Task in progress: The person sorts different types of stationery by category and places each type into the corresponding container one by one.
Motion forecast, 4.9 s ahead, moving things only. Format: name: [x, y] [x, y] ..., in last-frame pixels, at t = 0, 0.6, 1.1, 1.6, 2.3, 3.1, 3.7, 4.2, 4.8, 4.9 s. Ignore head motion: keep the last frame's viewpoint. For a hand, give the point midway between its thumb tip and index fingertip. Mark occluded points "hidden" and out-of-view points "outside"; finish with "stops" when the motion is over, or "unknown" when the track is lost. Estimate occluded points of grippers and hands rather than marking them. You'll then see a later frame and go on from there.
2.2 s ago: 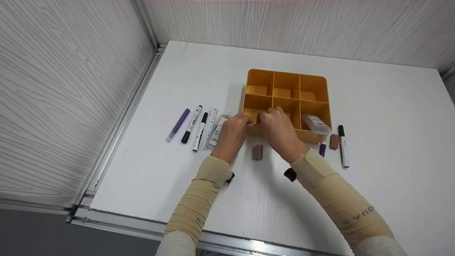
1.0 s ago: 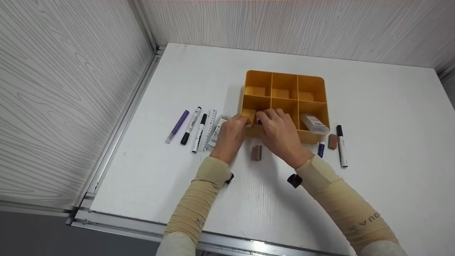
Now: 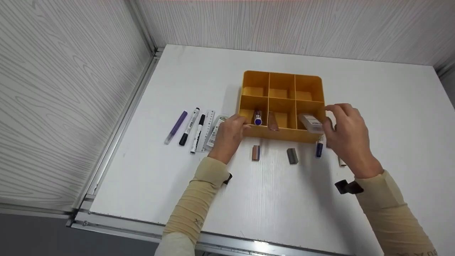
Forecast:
white marker with black cap: [342, 163] [342, 163] [339, 143] [339, 143] [344, 139] [341, 118] [322, 104] [294, 104] [274, 113] [271, 114]
right hand: [322, 111] [345, 131] [338, 146] [336, 149] [341, 146] [341, 131] [323, 122] [296, 122] [274, 124] [271, 124]

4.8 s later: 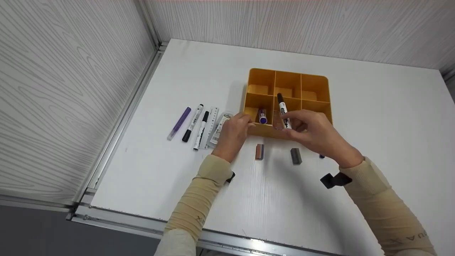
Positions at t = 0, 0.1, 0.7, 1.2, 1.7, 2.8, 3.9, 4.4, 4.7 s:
white marker with black cap: [284, 112] [281, 113] [270, 114] [269, 116] stops
right hand: [280, 123] [277, 123] [264, 122] [263, 121] [263, 121] [285, 110] [345, 129] [332, 142] [331, 141]

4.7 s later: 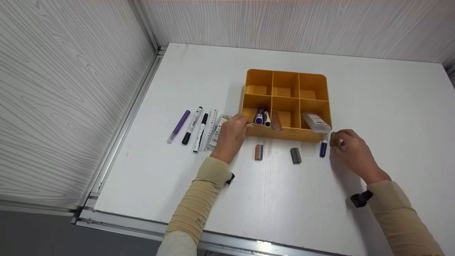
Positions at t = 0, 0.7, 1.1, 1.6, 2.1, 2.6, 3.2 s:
brown eraser: [334, 139] [334, 137] [342, 133] [345, 114] [331, 96] [316, 91] [306, 91]
right hand: [331, 140] [330, 138] [337, 132] [341, 112] [326, 96] [310, 92] [301, 90]

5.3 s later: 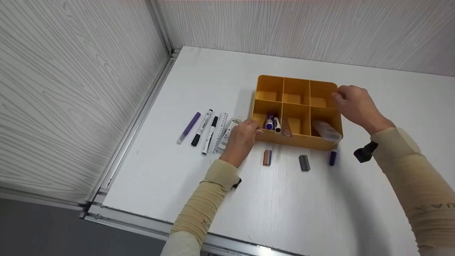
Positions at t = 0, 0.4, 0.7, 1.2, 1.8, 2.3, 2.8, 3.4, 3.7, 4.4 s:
white marker with purple cap: [334, 151] [334, 151] [334, 151] [333, 152] [334, 148] [337, 148] [345, 145] [356, 124] [334, 116] [291, 114]

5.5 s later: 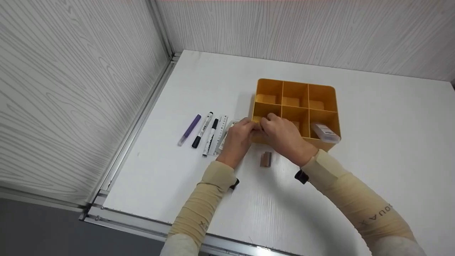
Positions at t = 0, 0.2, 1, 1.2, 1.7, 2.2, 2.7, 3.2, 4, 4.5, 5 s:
gray eraser: [304, 165] [304, 165] [304, 165] [304, 165] [304, 165] [304, 165] [304, 165] [303, 165] [307, 165] [313, 159] [331, 134]
right hand: [257, 129] [254, 130] [258, 128] [268, 123] [297, 122] [308, 141] [305, 159] [298, 161] [302, 160] [310, 155] [327, 132]

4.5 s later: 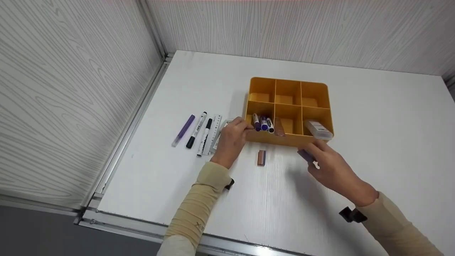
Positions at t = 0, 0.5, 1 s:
gray eraser: [306, 156] [322, 130] [332, 105]
right hand: [303, 152] [319, 129] [327, 103]

